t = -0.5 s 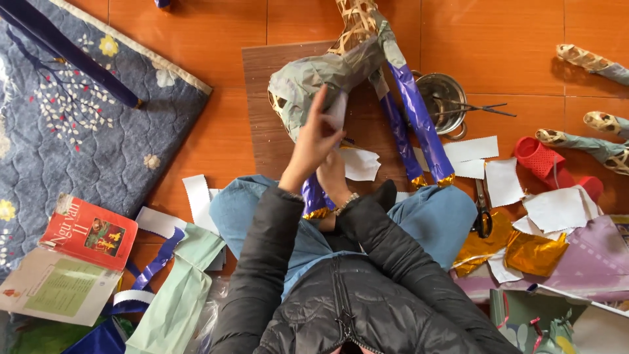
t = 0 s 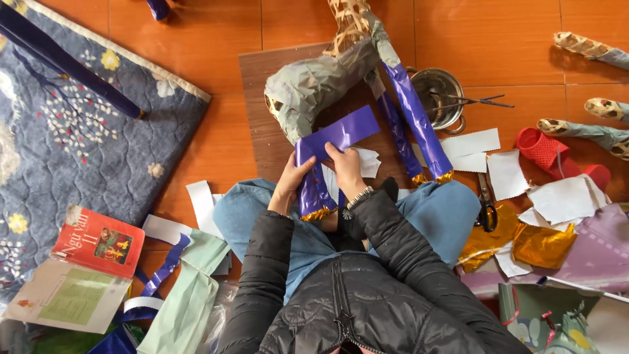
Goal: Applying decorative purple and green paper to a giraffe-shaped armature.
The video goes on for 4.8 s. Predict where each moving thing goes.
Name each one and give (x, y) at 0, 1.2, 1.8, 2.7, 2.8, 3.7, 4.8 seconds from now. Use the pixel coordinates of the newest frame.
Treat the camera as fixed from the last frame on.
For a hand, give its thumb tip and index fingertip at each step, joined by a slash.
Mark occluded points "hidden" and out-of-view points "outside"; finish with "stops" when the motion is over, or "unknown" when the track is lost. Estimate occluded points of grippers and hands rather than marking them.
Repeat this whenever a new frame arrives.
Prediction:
giraffe-shaped woven armature with purple legs: (321, 79) (319, 79) (319, 76) (340, 80) stops
purple paper strip with white back: (337, 135) (318, 138) (311, 135) (335, 136) stops
left hand: (318, 155)/(304, 146) (332, 182)/(297, 158) (281, 130)/(290, 136) (298, 139)/(290, 125) (299, 139)/(293, 126) (296, 130)/(295, 130) (292, 127)/(276, 103)
right hand: (325, 140)/(327, 143) (286, 132)/(296, 137) (282, 132)/(295, 131) (306, 154)/(311, 148) (305, 155)/(310, 149) (304, 152)/(306, 153) (304, 153)/(307, 155)

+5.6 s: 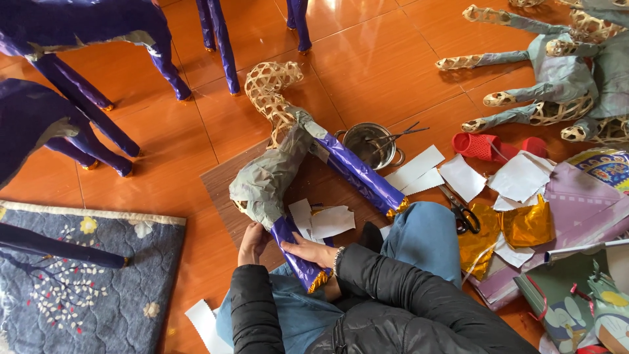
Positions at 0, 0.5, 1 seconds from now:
giraffe-shaped woven armature with purple legs: (275, 170) (274, 171) (244, 178)
left hand: (271, 216)/(274, 217) (267, 232)/(271, 237) (263, 288)/(255, 268)
right hand: (275, 245)/(282, 243) (281, 262)/(286, 240) (253, 287)/(255, 260)

